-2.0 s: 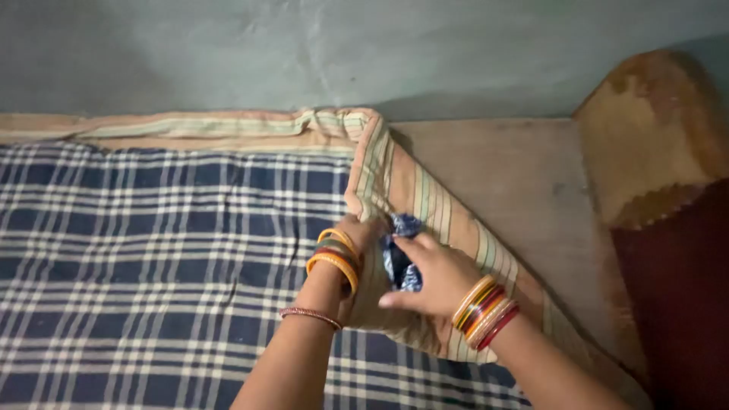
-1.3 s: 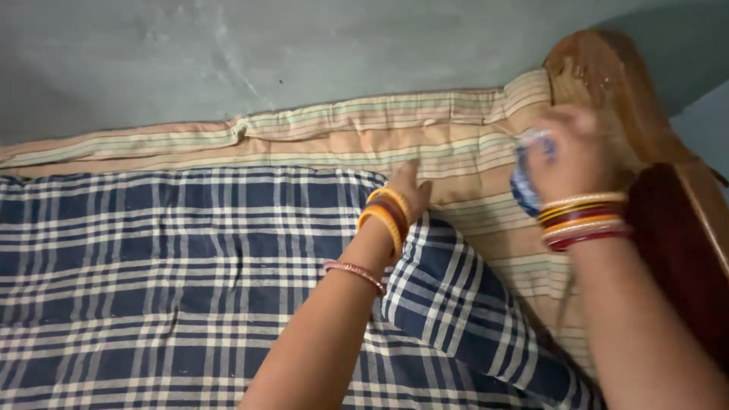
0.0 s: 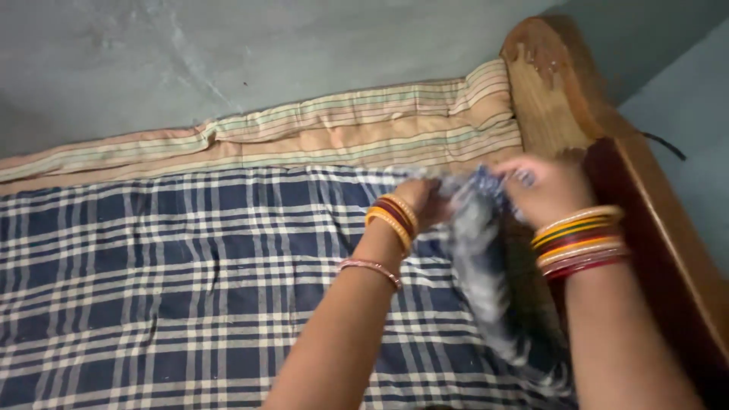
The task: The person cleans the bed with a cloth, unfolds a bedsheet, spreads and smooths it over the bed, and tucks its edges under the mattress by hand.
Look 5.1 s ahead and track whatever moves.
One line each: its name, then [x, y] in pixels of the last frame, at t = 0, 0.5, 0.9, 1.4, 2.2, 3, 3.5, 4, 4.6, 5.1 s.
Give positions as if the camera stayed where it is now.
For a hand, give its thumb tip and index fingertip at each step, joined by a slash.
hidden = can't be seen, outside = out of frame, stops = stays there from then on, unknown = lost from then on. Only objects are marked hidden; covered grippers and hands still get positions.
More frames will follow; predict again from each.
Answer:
small blue patterned cloth: [492, 184] [484, 195] [465, 92] [322, 135] [252, 148] [254, 211] [250, 219] [239, 181] [254, 191] [230, 185]
navy plaid mattress pad: [285, 285] [303, 307] stops
left hand: [425, 204]/[442, 175] [399, 222]/[382, 192] [290, 228]/[272, 203] [209, 264]/[187, 243] [192, 274]/[174, 255] [193, 270]/[177, 250] [187, 279]/[169, 259] [179, 281]/[161, 263] [176, 275]/[157, 256] [175, 279]/[155, 260]
right hand: [506, 183]/[500, 175] [488, 215]/[487, 194] [444, 142]/[460, 107] [343, 168]/[333, 140] [262, 218]/[249, 197] [250, 259]/[244, 235] [249, 267]/[242, 247] [252, 211]/[255, 189] [236, 207]/[234, 189] [244, 216]/[227, 201]

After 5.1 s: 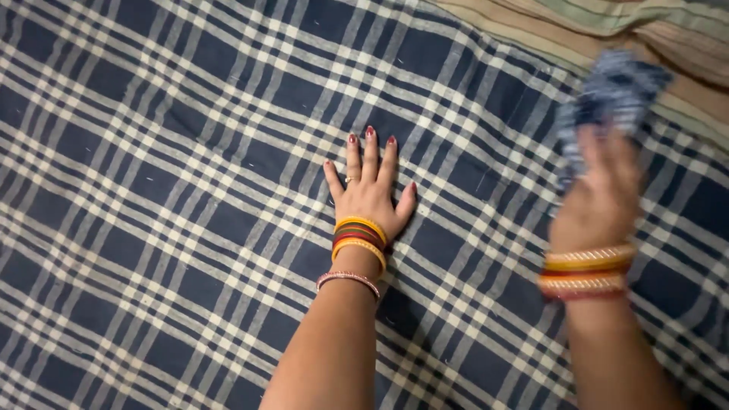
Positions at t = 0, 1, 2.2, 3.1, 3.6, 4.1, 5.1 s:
small blue patterned cloth: [609, 102] [554, 220] [531, 241] [720, 347] [682, 379] [648, 408] [521, 285]
left hand: [412, 188]/[392, 142] [371, 306]/[360, 266] [352, 333]/[333, 290] [357, 340]/[335, 298] [353, 336]/[330, 295] [342, 305]/[303, 260] [351, 311]/[331, 266]
right hand: [586, 170]/[581, 129] [496, 269]/[503, 235] [586, 285]/[595, 255] [506, 340]/[505, 314] outside outside [523, 308]/[534, 287]

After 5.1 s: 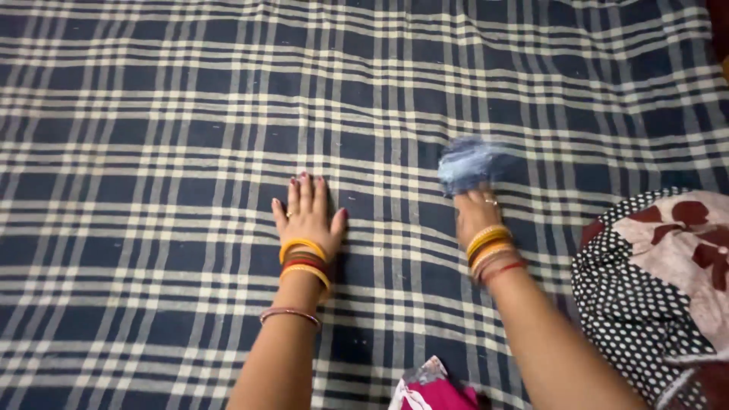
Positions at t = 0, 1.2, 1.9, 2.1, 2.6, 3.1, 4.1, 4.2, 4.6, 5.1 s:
small blue patterned cloth: [472, 165] [378, 143] [441, 217] [446, 275] outside hidden hidden hidden hidden hidden
maroon and pink floral bedsheet: [658, 296] [658, 296] [658, 296] [658, 296] [658, 296] [658, 296] [658, 296] [658, 296] outside outside
left hand: [341, 211]/[317, 177] [351, 242]/[322, 199] [357, 275]/[327, 219] [359, 306]/[348, 265] [497, 409]/[496, 350] outside outside outside outside outside
right hand: [479, 182]/[481, 165] [408, 181]/[403, 174] [445, 253]/[430, 220] [445, 300]/[424, 267] outside/[554, 404] unknown

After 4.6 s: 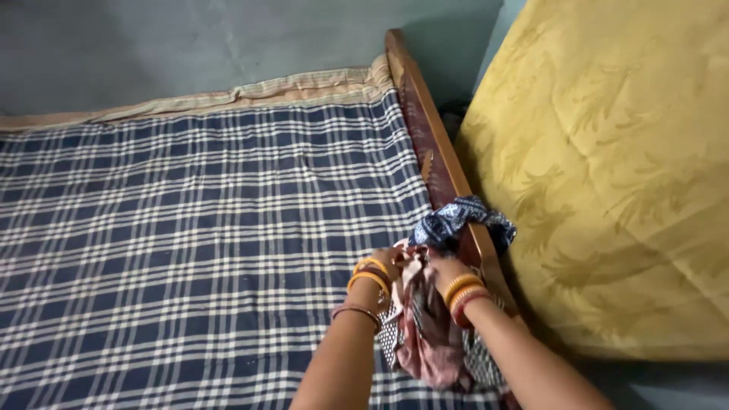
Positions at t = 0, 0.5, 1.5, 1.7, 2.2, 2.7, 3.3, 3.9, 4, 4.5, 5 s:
maroon and pink floral bedsheet: [431, 321] [363, 254] [213, 299] [222, 310] [218, 178] [280, 240] [277, 237] [309, 218] [296, 227] [258, 281] [251, 254]
left hand: [401, 264]/[399, 253] [337, 226]/[332, 216] [39, 166]/[36, 154] [55, 225]/[50, 211] outside [141, 112]/[163, 111] [193, 146]/[168, 123] [147, 162]/[148, 165] [119, 155]/[121, 158] [178, 147]/[184, 148] [167, 182]/[171, 166]
right hand: [433, 269]/[429, 268] [370, 215]/[363, 203] [324, 91]/[332, 68] [334, 113]/[328, 100] [324, 77]/[325, 71] [323, 169]/[341, 132] [241, 86]/[225, 81] outside/[385, 3] [391, 20]/[382, 29] [205, 159]/[213, 147] [134, 76]/[135, 80]

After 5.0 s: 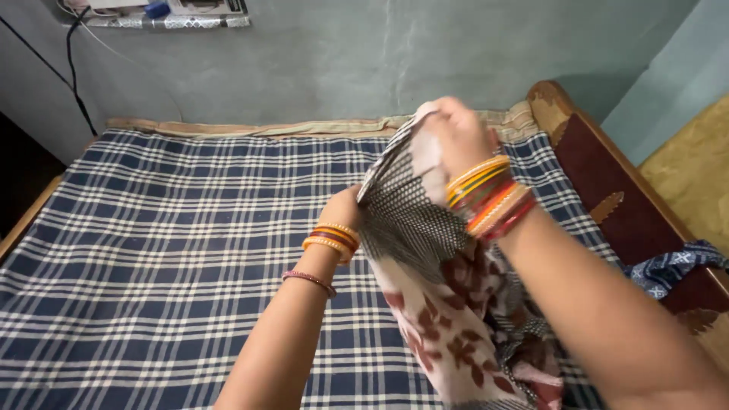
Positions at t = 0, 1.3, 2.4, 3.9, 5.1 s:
maroon and pink floral bedsheet: [456, 279] [420, 256] [412, 242] [417, 236] [402, 204]
left hand: [362, 206]/[365, 193] [274, 120]/[277, 122] [225, 151]/[226, 149] [250, 91]/[259, 72] [260, 155]/[251, 147]
right hand: [427, 121]/[422, 124] [499, 133]/[480, 124] [509, 133]/[501, 132] [509, 231]/[501, 224] [567, 102]/[560, 85]

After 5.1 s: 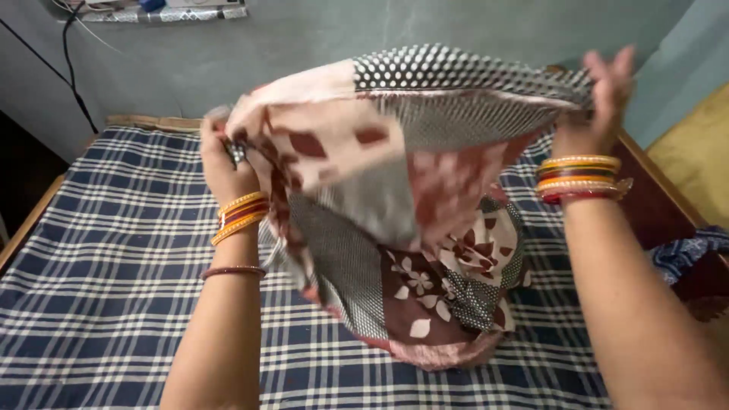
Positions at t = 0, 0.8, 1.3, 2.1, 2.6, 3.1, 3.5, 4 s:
maroon and pink floral bedsheet: [399, 205] [382, 274] [384, 266] [379, 260] [386, 291] [364, 260] [329, 259] [342, 259]
left hand: [248, 158]/[238, 150] [378, 273]/[379, 237] [285, 208]/[294, 190] [282, 208]/[276, 198] [322, 241]/[316, 186] [205, 186]/[208, 170] [109, 208]/[109, 194] [159, 245]/[157, 244]
right hand: [567, 95]/[559, 76] [396, 236]/[392, 223] [494, 194]/[483, 198] [433, 181]/[420, 174] [318, 199]/[312, 192] [394, 239]/[392, 222] [448, 271]/[446, 245] [466, 199]/[462, 187]

